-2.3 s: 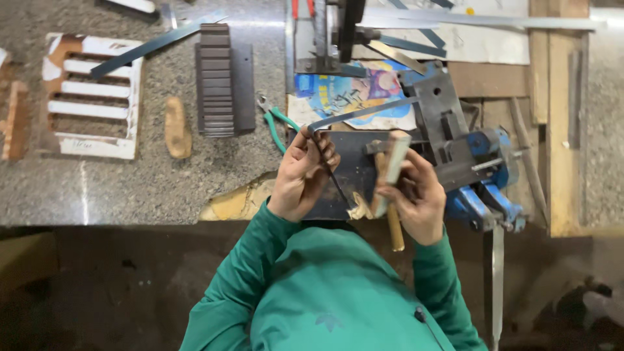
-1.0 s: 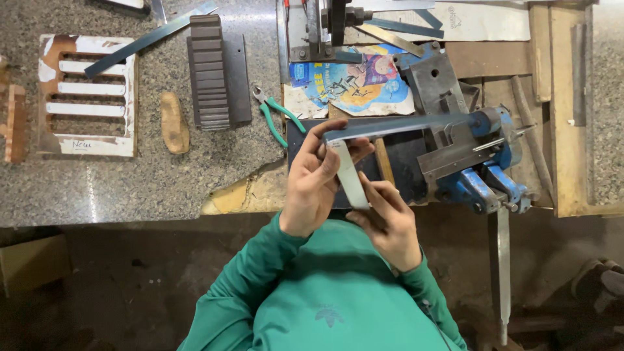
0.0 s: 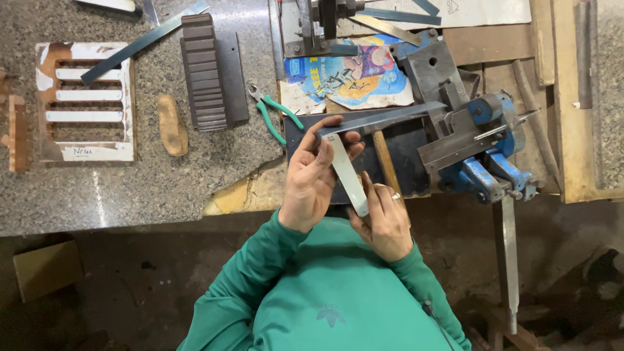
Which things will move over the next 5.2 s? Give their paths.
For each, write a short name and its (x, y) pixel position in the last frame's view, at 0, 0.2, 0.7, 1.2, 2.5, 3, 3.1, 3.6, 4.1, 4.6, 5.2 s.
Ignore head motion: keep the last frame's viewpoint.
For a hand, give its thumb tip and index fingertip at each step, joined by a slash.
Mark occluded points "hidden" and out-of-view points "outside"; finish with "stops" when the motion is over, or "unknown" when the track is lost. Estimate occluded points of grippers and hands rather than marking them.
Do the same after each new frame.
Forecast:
bent blue steel strip: (330, 130) (328, 129) (338, 139) (366, 163) (328, 141) hidden hidden hidden (412, 88) (452, 70) (443, 70)
white-faced wooden template piece: (346, 175) (346, 173) (358, 182) (389, 183) (435, 179) (372, 172) (363, 169) (326, 131) (293, 134) stops
long steel lever of the bending machine: (508, 261) (508, 261) (508, 261) (508, 261) (508, 261) (508, 261) (508, 261) (508, 261) (508, 261) (515, 255) (500, 245)
left hand: (324, 143)/(337, 119) (321, 140)/(335, 117) (324, 147)/(346, 124) (359, 171)/(364, 140) (376, 215)/(393, 206) (336, 199)/(361, 197) (334, 198)/(356, 195) (320, 167)/(337, 161) (410, 100)/(423, 89) (437, 79)/(446, 71) (430, 82)/(437, 69)
right hand: (351, 206)/(365, 172) (354, 204)/(365, 174) (368, 206)/(379, 176) (391, 190)/(399, 165) (462, 208)/(410, 184) (392, 143)/(381, 136) (380, 142)/(368, 140) (357, 113)/(347, 111) (499, 261)/(518, 259) (524, 324)/(538, 330) (499, 298)/(510, 303)

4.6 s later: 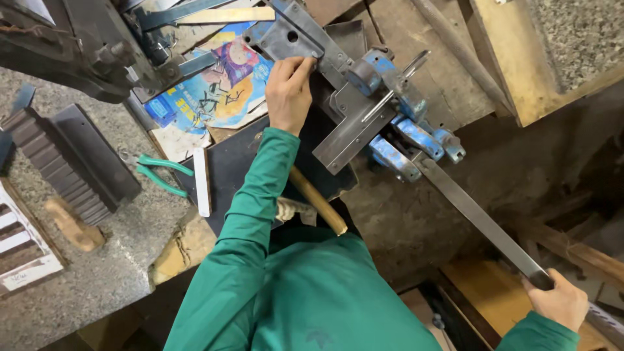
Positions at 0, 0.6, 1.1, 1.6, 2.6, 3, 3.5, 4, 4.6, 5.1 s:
bent blue steel strip: (317, 53) (313, 50) (313, 54) (313, 52) (302, 53) (309, 60) (293, 156) (169, 239) (58, 278) (59, 264)
white-faced wooden template piece: (202, 181) (202, 181) (202, 181) (202, 181) (202, 181) (202, 181) (202, 181) (202, 181) (208, 189) (231, 191)
long steel lever of the bending machine: (483, 222) (468, 210) (467, 211) (476, 215) (470, 217) (470, 217) (445, 238) stops
left hand: (306, 70)/(309, 59) (306, 71)/(304, 54) (304, 71)/(306, 62) (304, 71)/(307, 62) (302, 70)/(303, 61) (305, 72)/(307, 62) (285, 169)/(285, 162) (166, 258)/(158, 230) (48, 291)/(48, 260) (43, 271)/(40, 263)
right hand: (522, 274)/(541, 275) (491, 252)/(506, 252) (491, 253)/(506, 253) (502, 256)/(519, 254) (497, 260)/(511, 259) (493, 258)/(510, 255) (452, 232)/(466, 208) (205, 260)/(200, 247) (186, 204)/(179, 182) (222, 220)/(220, 200)

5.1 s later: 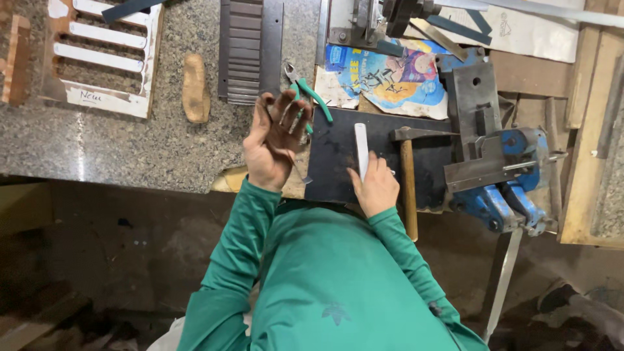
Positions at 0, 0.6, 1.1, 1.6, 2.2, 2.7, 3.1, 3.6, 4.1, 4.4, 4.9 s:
bent blue steel strip: (278, 112) (344, 100) (390, 128) (380, 103) (383, 114) (349, 108) (419, 147) (510, 104) (494, 99) (486, 100) (483, 95)
white-faced wooden template piece: (362, 153) (365, 136) (392, 163) (395, 151) (397, 156) (402, 155) (386, 163) stops
long steel lever of the bending machine: (502, 283) (502, 283) (502, 283) (502, 283) (502, 283) (502, 283) (502, 283) (493, 270) (484, 298) (472, 286) (464, 282)
left hand: (258, 109)/(269, 100) (334, 120)/(347, 111) (396, 159)/(400, 124) (376, 120)/(387, 102) (381, 128)/(397, 111) (354, 122)/(352, 113) (412, 155)/(414, 144) (495, 119)/(507, 108) (479, 107)/(489, 100) (471, 104)/(482, 98) (466, 99)/(479, 92)
right hand: (354, 170)/(367, 153) (362, 180)/(385, 151) (390, 185)/(413, 164) (415, 195)/(418, 169) (398, 193)/(417, 161) (393, 175)/(405, 159) (421, 191)/(438, 175) (482, 299)/(501, 304) (500, 346)/outside (483, 327)/(494, 334) (476, 320)/(487, 329)

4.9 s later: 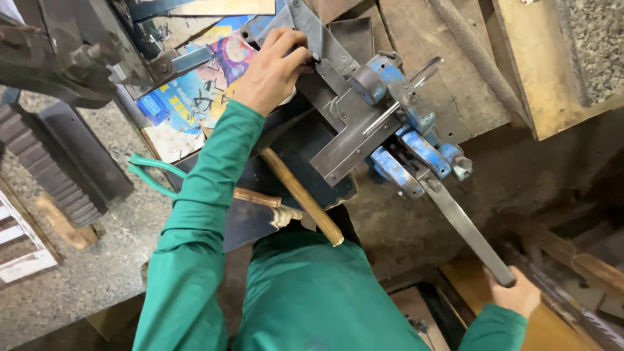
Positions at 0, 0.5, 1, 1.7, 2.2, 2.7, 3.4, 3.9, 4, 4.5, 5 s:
bent blue steel strip: (319, 55) (320, 54) (327, 47) (212, 148) outside (77, 261) (111, 267) (116, 267) (108, 267) (103, 307) (117, 303)
white-faced wooden template piece: (253, 197) (253, 197) (253, 197) (253, 197) (255, 199) (134, 276) (157, 261) (165, 266) (166, 273) (167, 306) (176, 304)
long steel lever of the bending machine: (469, 231) (478, 238) (477, 239) (487, 249) stops
left hand: (304, 70)/(308, 57) (297, 67)/(307, 53) (297, 60)/(309, 53) (199, 158)/(182, 152) outside (66, 279)/(81, 263) (99, 279)/(124, 268) (95, 280)/(124, 267) (95, 282)/(123, 269) (99, 336)/(120, 290) (129, 328)/(132, 294)
right hand: (494, 272)/(513, 277) (497, 280)/(519, 279) (496, 279)/(521, 275) (420, 235)/(428, 226) (265, 221)/(267, 206) (170, 292)/(134, 276) (185, 278)/(153, 266) (186, 294)/(167, 276) (190, 296)/(164, 284) (202, 306)/(178, 306) (211, 303)/(182, 308)

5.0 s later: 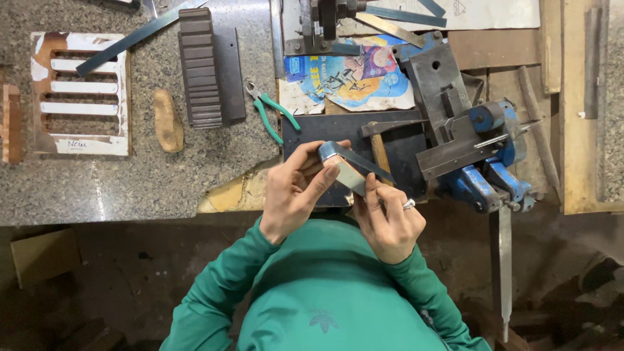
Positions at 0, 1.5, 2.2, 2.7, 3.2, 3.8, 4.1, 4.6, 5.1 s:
bent blue steel strip: (329, 149) (317, 137) (311, 152) (275, 127) (316, 33) outside outside outside outside
white-faced wooden template piece: (349, 175) (356, 172) (339, 182) (327, 166) (328, 151) stops
wooden-handled hammer: (380, 156) (380, 156) (380, 156) (380, 156) (376, 156) (420, 93) (384, 22) outside outside
left hand: (334, 168)/(335, 149) (320, 159)/(323, 140) (317, 169)/(312, 158) (268, 137)/(272, 129) (297, 62)/(308, 54) outside outside outside outside
right hand: (360, 192)/(370, 172) (388, 207)/(393, 185) (340, 202)/(351, 187) (336, 179)/(346, 164) (371, 170)/(386, 158) (421, 106)/(408, 92) (369, 38)/(378, 33) outside outside

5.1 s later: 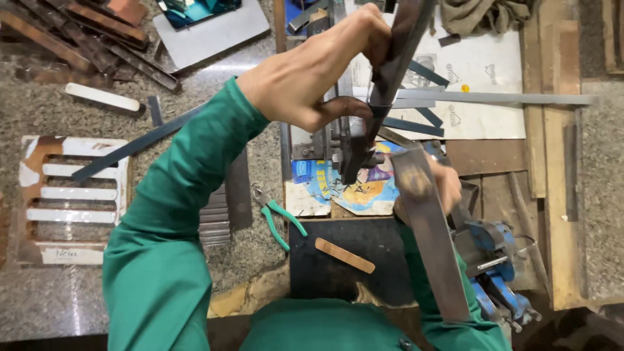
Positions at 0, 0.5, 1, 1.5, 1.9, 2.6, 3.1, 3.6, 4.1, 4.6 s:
bent blue steel strip: (379, 109) (373, 106) (385, 241) (276, 291) (309, 275) (367, 303) (369, 296) (383, 299) (371, 284) (380, 292)
white-faced wooden template piece: (344, 255) (344, 255) (344, 255) (342, 257) (388, 300) (398, 321) (392, 316) (396, 322) (386, 306) (398, 315)
wooden-handled hammer: (427, 214) (406, 210) (406, 247) (436, 319) stops
left hand: (368, 110)/(381, 51) (354, 105)/(373, 45) (357, 238)/(365, 236) (272, 304)/(273, 299) (300, 287)/(307, 279) (357, 314)/(366, 305) (360, 310)/(367, 302) (384, 326)/(382, 299) (369, 307)/(376, 282) (383, 318)/(383, 290)
right hand: (394, 154)/(402, 147) (392, 185)/(397, 176) (391, 242)/(402, 238) (353, 268)/(357, 254) (387, 327)/(403, 309) (418, 337)/(416, 308) (404, 339)/(418, 320) (397, 341)/(420, 320) (410, 332)/(410, 308) (415, 338)/(416, 314)

